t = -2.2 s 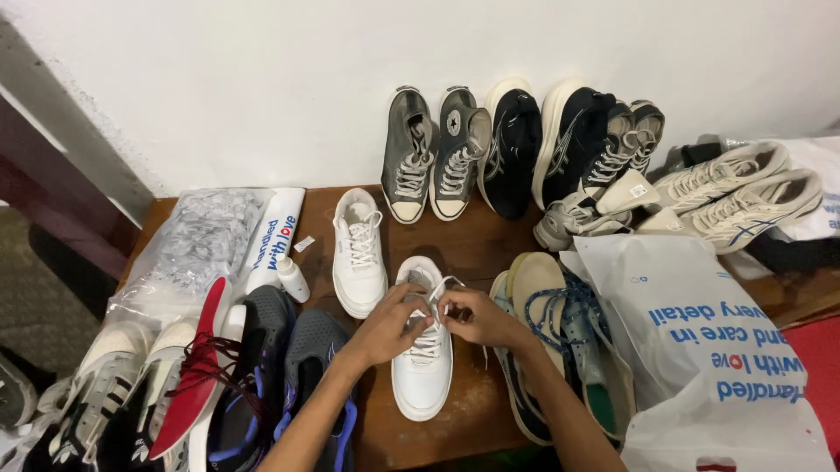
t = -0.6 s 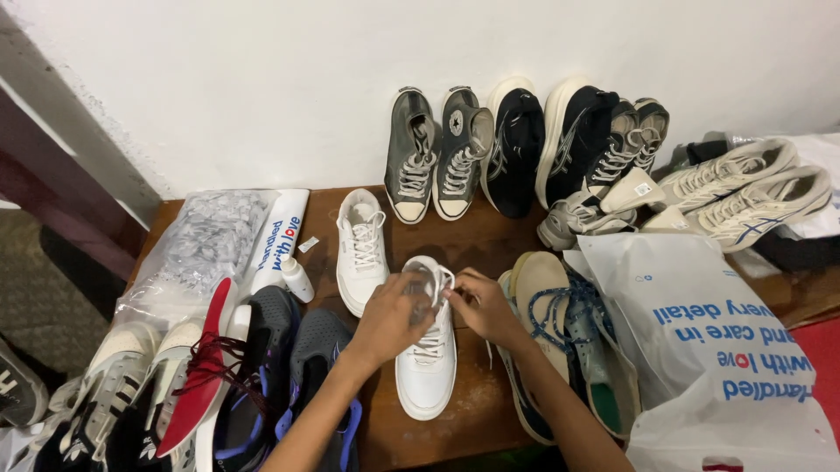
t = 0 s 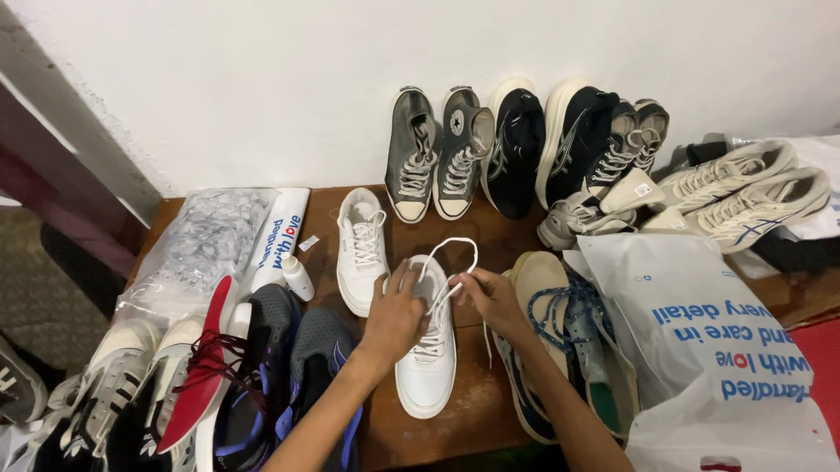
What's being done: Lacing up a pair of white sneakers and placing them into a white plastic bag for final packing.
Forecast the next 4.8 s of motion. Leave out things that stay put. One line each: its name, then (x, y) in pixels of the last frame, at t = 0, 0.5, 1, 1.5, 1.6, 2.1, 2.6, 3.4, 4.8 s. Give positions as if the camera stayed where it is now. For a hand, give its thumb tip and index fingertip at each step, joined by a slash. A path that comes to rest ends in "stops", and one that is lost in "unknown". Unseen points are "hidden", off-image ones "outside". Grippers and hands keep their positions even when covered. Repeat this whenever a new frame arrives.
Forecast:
white shoelace: (442, 288) (442, 280) (442, 271) (440, 272) (439, 266) (435, 254) (444, 258) (461, 266) (426, 292)
left hand: (425, 321)/(421, 312) (424, 286)/(421, 287) (439, 273)/(442, 273) (429, 276)/(432, 279) (426, 273)/(427, 274) (374, 256)/(384, 264) (411, 269)/(416, 268) (447, 285)/(454, 275) (419, 299)/(420, 299)
right hand: (464, 272)/(452, 285) (454, 278)/(449, 292) (444, 275)/(438, 249) (444, 272)/(440, 272) (454, 267)/(453, 266) (500, 250)/(497, 248) (504, 255)/(502, 252) (496, 277)/(495, 273) (432, 306)/(432, 298)

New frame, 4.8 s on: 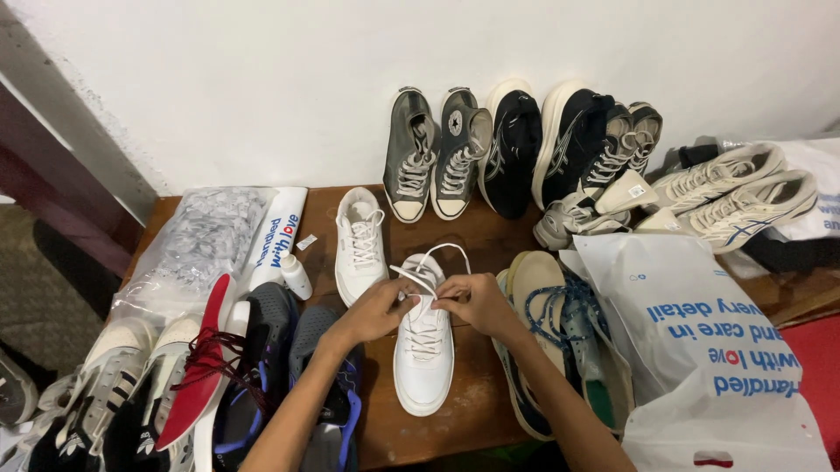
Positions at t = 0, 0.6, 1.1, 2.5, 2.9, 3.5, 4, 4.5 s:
white shoelace: (425, 291) (414, 298) (410, 298) (425, 278) (428, 276) (444, 274) (445, 256) (437, 270)
left hand: (418, 298)/(419, 298) (418, 301)/(427, 289) (418, 298)/(431, 290) (438, 308)/(434, 302) (426, 293)/(404, 272) (442, 287)/(445, 298) (451, 247)/(462, 257) (432, 220)/(450, 229)
right hand: (431, 305)/(431, 297) (421, 317)/(418, 311) (422, 319)/(417, 318) (437, 280)/(425, 272) (443, 268)/(433, 253) (503, 213)/(499, 196) (470, 248)/(482, 230) (438, 299)/(437, 292)

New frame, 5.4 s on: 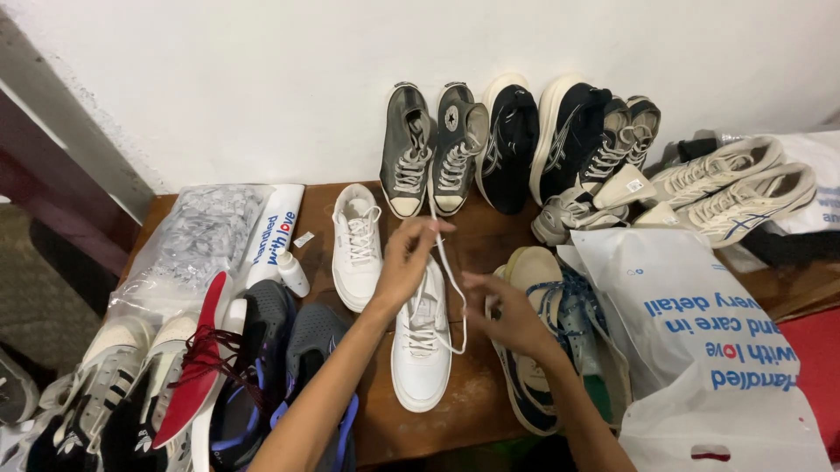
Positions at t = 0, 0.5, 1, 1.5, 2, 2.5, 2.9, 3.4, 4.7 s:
white shoelace: (450, 278) (465, 295) (439, 324) (439, 330) (437, 330) stops
left hand: (434, 222)/(451, 226) (431, 302)/(419, 305) (419, 303)/(419, 292) (419, 301)/(424, 299) (417, 301)/(425, 298) (421, 297)/(427, 291) (422, 298)/(424, 289) (422, 294)/(427, 289) (418, 312)/(431, 293)
right hand: (463, 313)/(461, 281) (447, 269)/(446, 262) (432, 298)/(426, 297) (440, 312)/(437, 308) (434, 312)/(435, 313) (436, 314)/(436, 315) (437, 314)/(437, 313) (437, 313)/(437, 313) (427, 314)/(426, 316)

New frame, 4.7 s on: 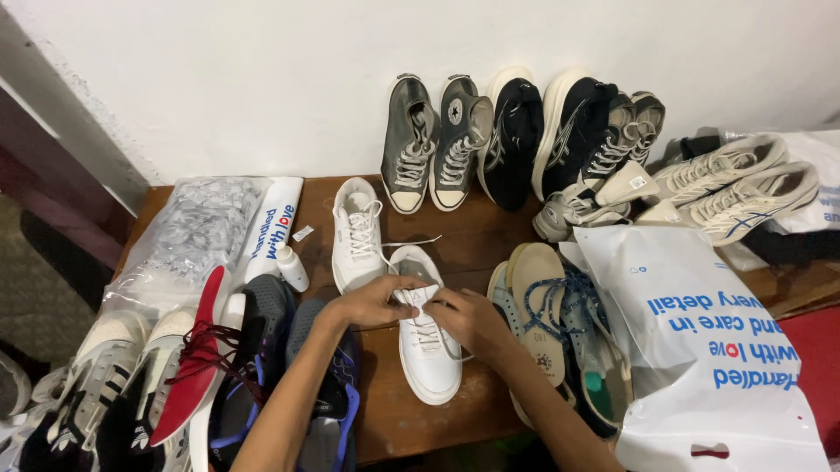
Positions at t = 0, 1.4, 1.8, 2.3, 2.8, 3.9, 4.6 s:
white shoelace: (433, 324) (420, 315) (421, 303) (390, 303) (407, 320) (391, 309) (405, 285)
left hand: (419, 308)/(432, 290) (416, 298)/(432, 271) (433, 308)/(435, 303) (383, 286)/(380, 311) (405, 321)/(395, 290) (373, 306)/(359, 321) (404, 313)/(409, 307)
right hand: (428, 311)/(428, 313) (416, 309)/(417, 307) (421, 271)/(420, 261) (441, 276)/(431, 262) (435, 294)/(419, 286) (435, 289)/(425, 290) (416, 298)/(415, 289)

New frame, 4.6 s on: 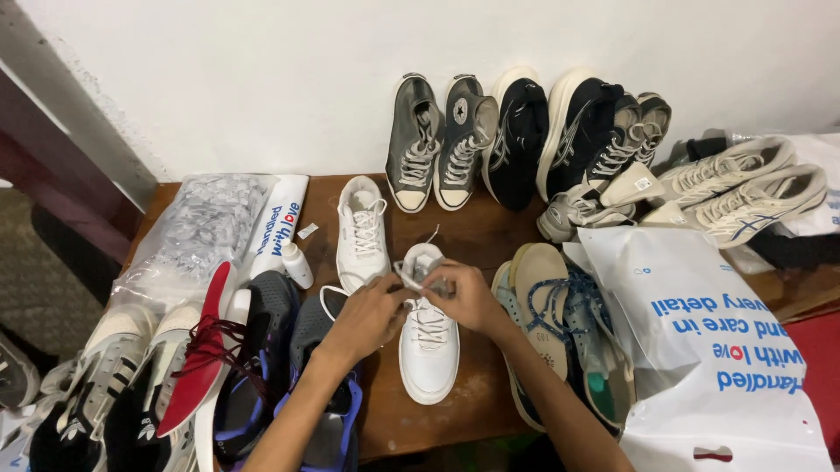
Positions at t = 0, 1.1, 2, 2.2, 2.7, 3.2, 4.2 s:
white shoelace: (408, 283) (445, 235) (437, 309) (436, 310) (425, 300) (420, 290) (426, 302)
left hand: (407, 311)/(412, 305) (440, 251)/(450, 272) (451, 302)/(449, 306) (446, 310)/(446, 305) (415, 313)/(417, 309) (420, 314)/(420, 311) (423, 307)/(419, 304)
right hand: (419, 296)/(418, 288) (513, 238)/(506, 217) (444, 311)/(451, 309) (440, 312)/(448, 309) (433, 297)/(428, 293) stops

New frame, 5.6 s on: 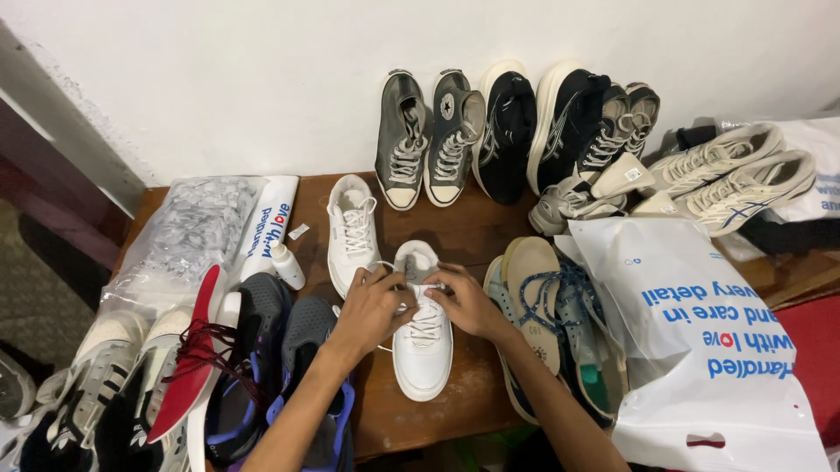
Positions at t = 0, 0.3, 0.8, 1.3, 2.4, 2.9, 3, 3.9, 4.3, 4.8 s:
white shoelace: (417, 302) (418, 304) (416, 307) (415, 305) (416, 298) (416, 295) (416, 296) (421, 321) stops
left hand: (411, 309)/(409, 309) (411, 314)/(407, 312) (407, 313)/(404, 309) (405, 313)/(402, 308) (412, 311)/(407, 309) (412, 314)/(411, 311) (414, 312)/(414, 309) (419, 319)/(412, 300) (418, 313)/(411, 294) (421, 311)/(415, 292)
right hand: (427, 291)/(422, 288) (423, 298)/(425, 279) (424, 316)/(421, 300) (421, 306)/(424, 301) (419, 283)/(419, 292) (415, 287)/(414, 290) (417, 285)/(413, 290) (437, 301)/(432, 306) (436, 309)/(427, 311) (431, 315)/(427, 310)

